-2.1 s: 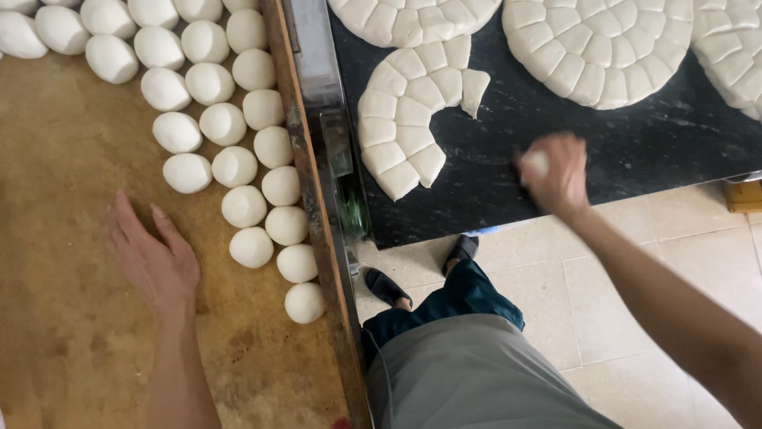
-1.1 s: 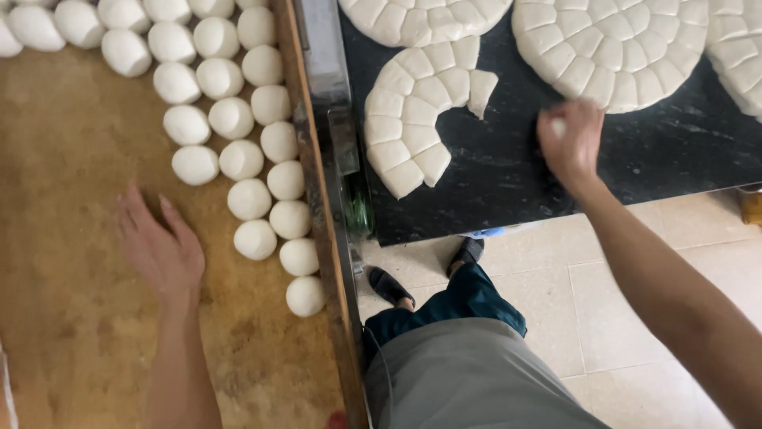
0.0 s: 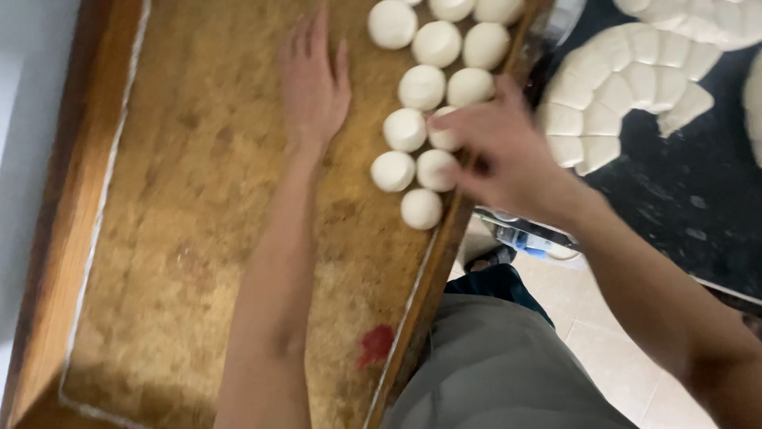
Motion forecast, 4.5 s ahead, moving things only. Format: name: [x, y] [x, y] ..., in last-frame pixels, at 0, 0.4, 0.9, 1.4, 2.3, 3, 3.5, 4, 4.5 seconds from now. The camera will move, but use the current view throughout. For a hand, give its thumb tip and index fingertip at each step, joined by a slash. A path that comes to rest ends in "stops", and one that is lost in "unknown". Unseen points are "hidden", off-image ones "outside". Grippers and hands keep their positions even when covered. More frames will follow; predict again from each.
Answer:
white dough ball: [686, 108] [667, 131] [715, 215] [645, 186] [679, 146] [646, 216] [707, 187] [648, 170] [404, 244]
left hand: [343, 48]/[323, 10] [351, 63]/[338, 25] [349, 61]/[337, 23] [350, 56]/[331, 4] [351, 61]/[335, 10] [354, 63]/[341, 19] [354, 63]/[338, 24] [344, 54]/[328, 21] [339, 54]/[332, 56]
right hand: [451, 172]/[435, 125] [683, 115]/[683, 119] [729, 192]/[738, 199] [626, 164]/[632, 168] [662, 131]/[680, 127] [628, 209]/[642, 207] [692, 171]/[703, 170] [631, 188]/[655, 153] [419, 260]/[391, 226]

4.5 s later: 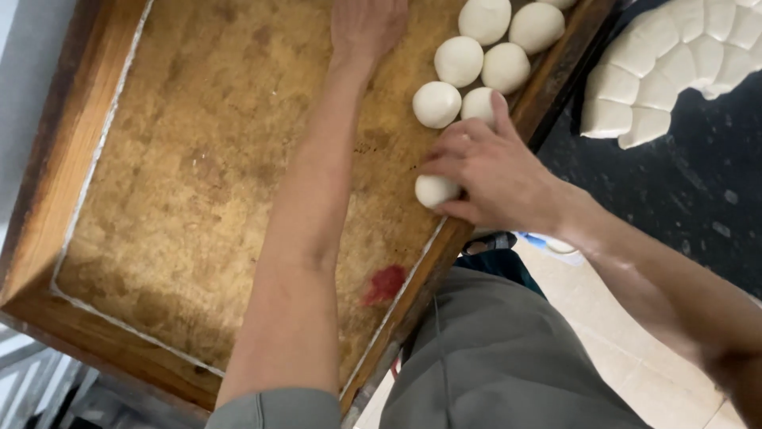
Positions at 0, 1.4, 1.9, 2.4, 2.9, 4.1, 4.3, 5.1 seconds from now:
white dough ball: [646, 126] [732, 175] [740, 172] [734, 157] [715, 148] [703, 181] [580, 164] [407, 247]
left hand: outside [141, 151]/[105, 142] [164, 163]/[129, 158] [153, 160]/[138, 172] [154, 161]/[132, 159] [151, 170]/[111, 166] [144, 171]/[102, 166] [148, 178]/[109, 175]
right hand: [447, 209]/[426, 168] [701, 157]/[736, 157] [703, 152]/[736, 158] [709, 140]/[728, 142] [692, 135]/[708, 142] [684, 185]/[719, 161] [573, 205]/[581, 146] [618, 138]/[623, 137]

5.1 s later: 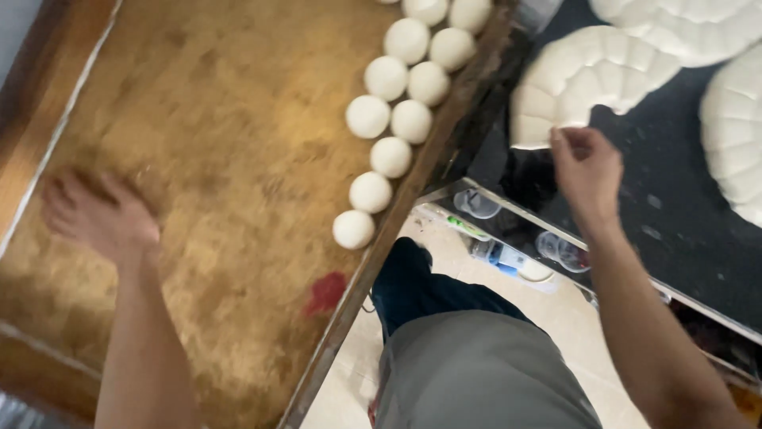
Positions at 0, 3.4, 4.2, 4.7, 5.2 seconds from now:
white dough ball: [536, 133] [672, 162] outside outside outside
white dough ball: [661, 69] [661, 69] [661, 69] [661, 69] [665, 95]
left hand: [106, 174]/[68, 172] [97, 177]/[72, 169] outside outside outside
right hand: [550, 135]/[556, 136] [666, 144]/[679, 148] outside outside [665, 83]/[656, 114]

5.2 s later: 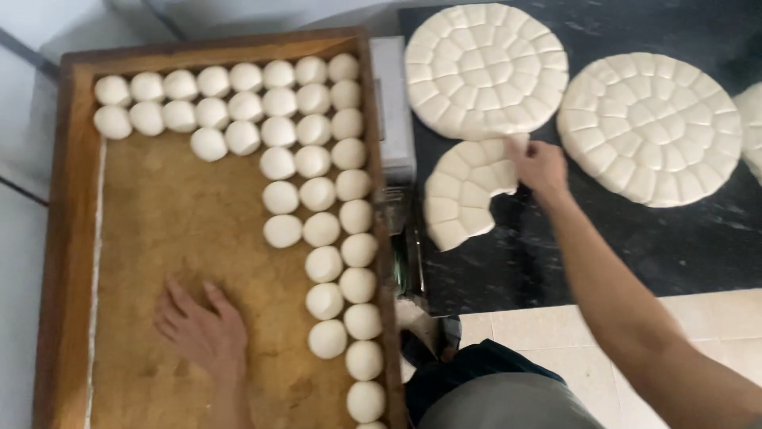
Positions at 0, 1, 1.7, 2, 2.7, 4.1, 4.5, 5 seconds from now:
white dough ball: [517, 148] [545, 219] [571, 254] [532, 238] [569, 216] [207, 131] [180, 145] [180, 145]
left hand: [210, 284]/[169, 279] [198, 286]/[167, 279] [207, 285]/[165, 282] [203, 286]/[165, 283] [203, 287]/[171, 280] [199, 282]/[152, 275] [200, 274]/[154, 265] [194, 287]/[152, 279]
right hand: [509, 145]/[522, 163] [524, 214]/[534, 208] [562, 244]/[566, 237] [509, 240]/[520, 235] [558, 208]/[567, 206] [221, 143]/[182, 117] [183, 128]/[138, 90] [515, 139]/[517, 153]

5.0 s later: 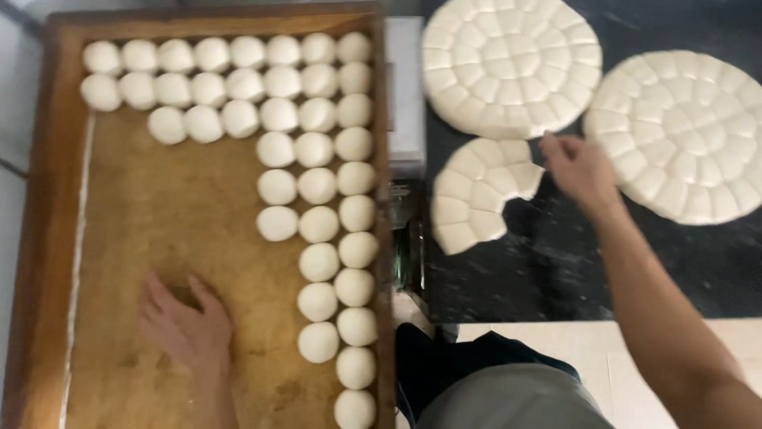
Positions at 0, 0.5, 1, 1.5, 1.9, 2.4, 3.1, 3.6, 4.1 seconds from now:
white dough ball: [527, 180] [555, 194] [572, 193] [583, 202] [583, 233] [585, 220] [537, 221] [558, 219] [395, 116]
left hand: [195, 281]/[150, 272] [203, 276]/[165, 267] [203, 275]/[169, 273] [203, 275]/[168, 268] [201, 279]/[164, 271] [202, 279]/[168, 273] [198, 279]/[166, 271] [193, 284]/[187, 280] [187, 275]/[149, 264]
right hand: [548, 139]/[547, 153] [546, 187]/[557, 187] [553, 184]/[573, 169] [562, 190]/[582, 183] [576, 223]/[587, 215] [577, 207]/[584, 208] [523, 216]/[531, 213] [539, 223]/[554, 206] [394, 147]/[389, 105]

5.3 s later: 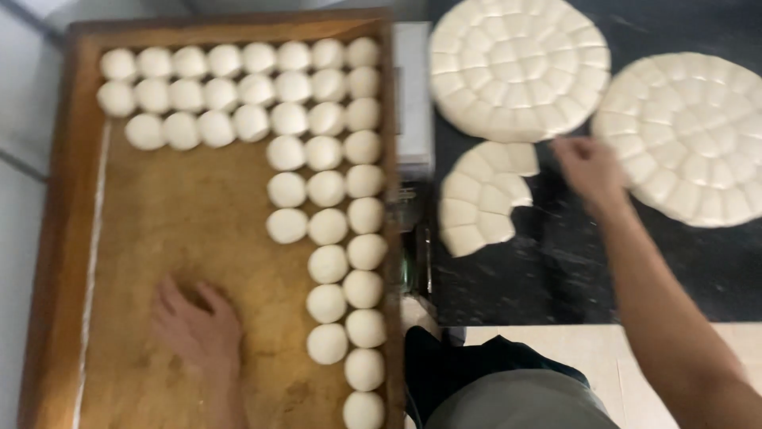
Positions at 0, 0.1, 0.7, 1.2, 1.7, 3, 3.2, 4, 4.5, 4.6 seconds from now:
white dough ball: [523, 158] [533, 166] [629, 213] [565, 269] [562, 273] [582, 198] [560, 265] [563, 205] [578, 220] [581, 228]
left hand: [202, 288]/[168, 278] [213, 285]/[179, 273] [213, 281]/[194, 273] [215, 282]/[190, 270] [216, 281]/[189, 273] [217, 275]/[194, 271] [207, 280]/[189, 276] [213, 277]/[193, 263] [217, 278]/[183, 272] [211, 280]/[180, 272]
right hand: [557, 144]/[564, 151] [546, 159]/[549, 173] [630, 219]/[663, 178] [542, 266]/[553, 260] [544, 271]/[549, 266] [563, 188]/[579, 190] [545, 263]/[549, 259] [542, 198]/[555, 195] [557, 218]/[569, 210] [565, 235]/[581, 210]

